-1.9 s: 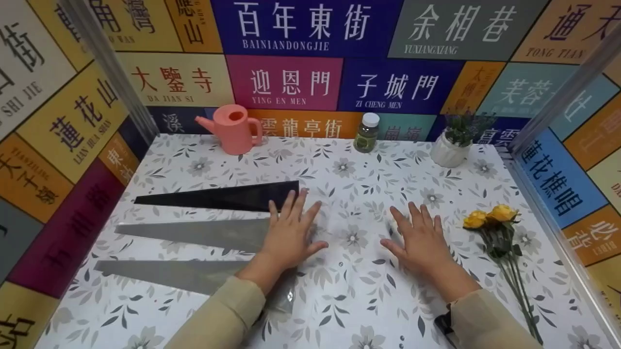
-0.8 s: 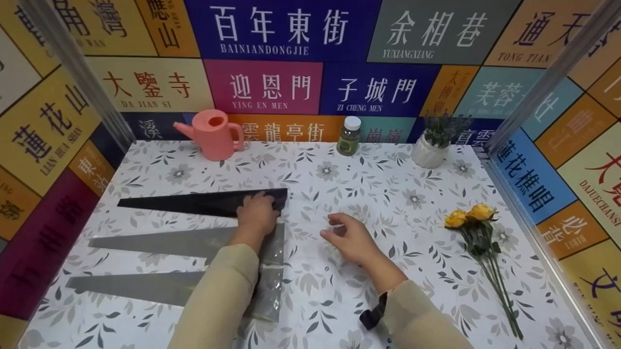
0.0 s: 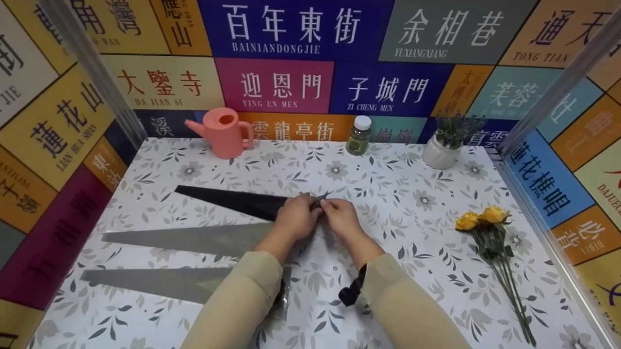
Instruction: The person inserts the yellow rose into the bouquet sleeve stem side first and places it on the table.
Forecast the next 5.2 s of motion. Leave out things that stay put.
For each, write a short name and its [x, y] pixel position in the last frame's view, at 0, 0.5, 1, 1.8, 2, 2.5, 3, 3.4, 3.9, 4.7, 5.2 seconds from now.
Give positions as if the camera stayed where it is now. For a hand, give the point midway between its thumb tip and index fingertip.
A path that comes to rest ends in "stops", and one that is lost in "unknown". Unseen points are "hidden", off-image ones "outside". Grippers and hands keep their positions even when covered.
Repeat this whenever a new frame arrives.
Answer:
black cone bouquet sleeve: [257, 205] [270, 206] [277, 201] [281, 202] [282, 204] [282, 202] [290, 204] stops
yellow rose with stem: [499, 243] [499, 243] [499, 243] [499, 243] [499, 243] [499, 243] [499, 243] [499, 243] [499, 243] [509, 233] [481, 178]
left hand: [325, 200] [335, 194] [345, 194] [343, 197] [345, 197] [338, 202] [348, 202] [352, 201] stops
right hand: [327, 199] [341, 204] [344, 210] [352, 208] [351, 211] [361, 207] [360, 204] [412, 197] [505, 231] [517, 242] [474, 186]

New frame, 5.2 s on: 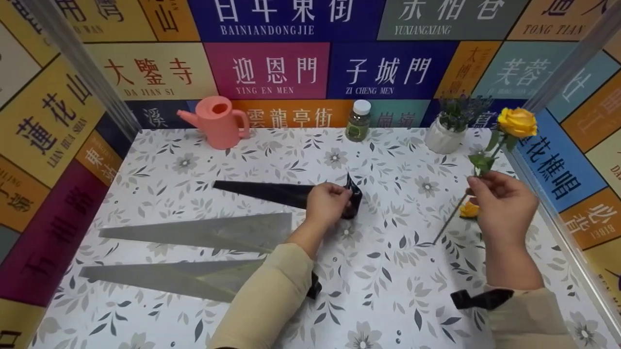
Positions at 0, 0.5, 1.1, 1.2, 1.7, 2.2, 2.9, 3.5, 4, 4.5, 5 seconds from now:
black cone bouquet sleeve: [291, 195] [291, 195] [296, 198] [297, 198] [297, 202] [300, 208] [299, 202] [299, 203] [297, 201] stops
yellow rose with stem: [486, 164] [421, 135] [392, 160] [393, 162] [407, 174] [408, 178] [395, 194] [395, 183] [385, 185] [377, 186] [370, 185]
left hand: [355, 189] [354, 189] [360, 191] [361, 191] [364, 190] [371, 186] [367, 181] stops
right hand: [479, 171] [414, 143] [389, 166] [389, 171] [398, 173] [396, 178] [403, 171] [416, 168] [410, 172] [402, 175] [400, 176]

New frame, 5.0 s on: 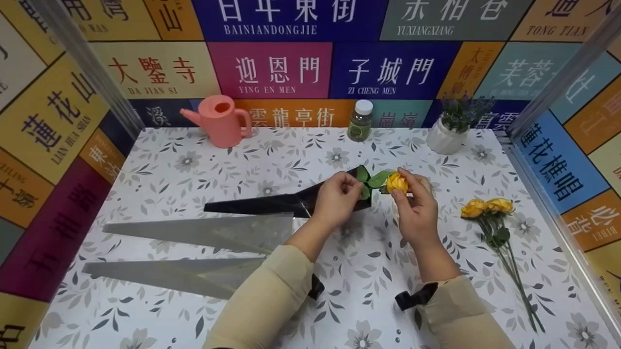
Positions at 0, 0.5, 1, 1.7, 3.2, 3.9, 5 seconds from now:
yellow rose with stem: [372, 184] [368, 185] [367, 185] [372, 186] [377, 184] [384, 185] [377, 198]
left hand: [365, 182] [365, 184] [365, 182] [367, 183] [377, 183] stops
right hand: [401, 176] [400, 180] [396, 180] [405, 178] [401, 181] [415, 173] [389, 194]

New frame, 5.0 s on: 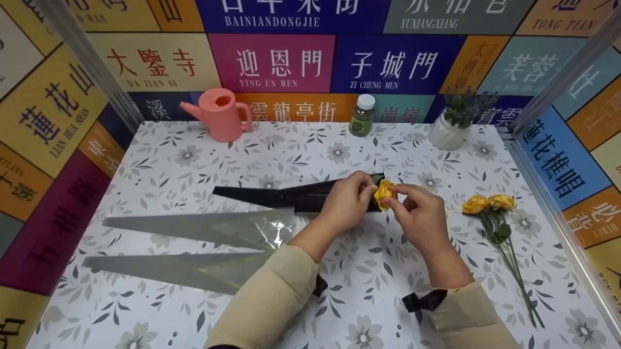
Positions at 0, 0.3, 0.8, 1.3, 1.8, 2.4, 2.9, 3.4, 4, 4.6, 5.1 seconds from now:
black cone bouquet sleeve: [305, 198] [307, 196] [306, 195] [302, 190] [291, 187] [279, 188] [270, 185] [251, 181] [245, 179] stops
grey translucent bouquet sleeve: [211, 227] [211, 227] [211, 227] [211, 227] [211, 227] [211, 227] [211, 227] [211, 227] [209, 229] [215, 228] [237, 223]
yellow rose with stem: [379, 193] [378, 196] [376, 198] [362, 195] [349, 192] [316, 184] [305, 183] [287, 178] [281, 176] stops
left hand: [380, 183] [382, 184] [383, 183] [375, 178] [350, 168] [293, 179] [282, 182] [261, 179] [282, 222] [291, 223] [315, 219]
right hand: [392, 190] [389, 191] [384, 190] [382, 190] [375, 193] [354, 187] [352, 187] [350, 190] [350, 197] [339, 221] [325, 222]

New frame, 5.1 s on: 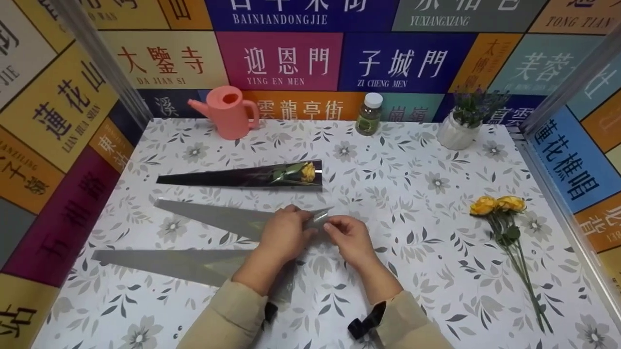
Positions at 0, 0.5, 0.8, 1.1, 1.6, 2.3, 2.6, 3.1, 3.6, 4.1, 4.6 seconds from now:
grey translucent bouquet sleeve: [243, 221] [249, 222] [252, 223] [254, 224] [255, 230] [259, 228] stops
yellow rose with stem: [498, 230] [498, 230] [498, 230] [498, 230] [498, 230] [498, 230] [498, 230] [496, 226] [495, 226] [492, 202] [447, 189]
left hand: [320, 218] [327, 210] [332, 210] [331, 211] [323, 210] [330, 213] [332, 211] [330, 211] [332, 213] stops
right hand: [330, 221] [334, 223] [333, 227] [335, 226] [347, 219] [412, 200] [492, 200] [513, 223] [507, 224] [500, 195] [458, 185]

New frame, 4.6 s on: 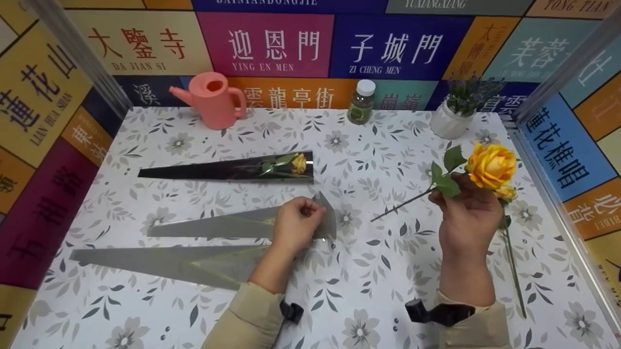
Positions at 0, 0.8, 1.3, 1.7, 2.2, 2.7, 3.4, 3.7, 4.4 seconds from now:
yellow rose with stem: hidden [395, 196] [374, 202] [365, 205] [362, 201] [354, 200] [348, 201] [340, 203] [336, 202]
right hand: [454, 177] [402, 188] [384, 196] [379, 199] [392, 188] [393, 188] [386, 198] [380, 200] [374, 201]

